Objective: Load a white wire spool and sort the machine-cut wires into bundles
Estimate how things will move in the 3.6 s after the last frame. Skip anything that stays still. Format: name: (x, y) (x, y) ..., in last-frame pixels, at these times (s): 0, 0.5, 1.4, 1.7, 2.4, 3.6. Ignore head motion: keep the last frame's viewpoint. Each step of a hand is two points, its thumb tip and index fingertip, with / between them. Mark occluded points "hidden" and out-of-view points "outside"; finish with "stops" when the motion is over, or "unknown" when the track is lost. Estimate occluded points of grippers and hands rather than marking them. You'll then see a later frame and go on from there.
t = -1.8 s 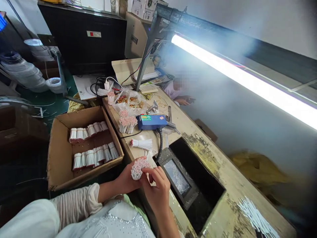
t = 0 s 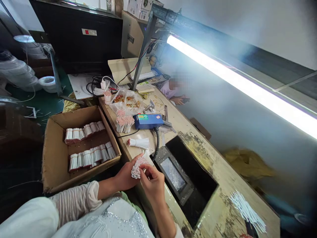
left hand: (143, 177)/(144, 154) (139, 178)/(140, 158) (145, 184)/(143, 155) (143, 182)/(143, 155) (137, 177)/(141, 153) (138, 177)/(141, 155)
right hand: (140, 169)/(138, 169) (156, 152)/(155, 155) (140, 171)/(136, 172) (139, 170)/(133, 169) (140, 169)/(136, 168) (139, 168)/(136, 168)

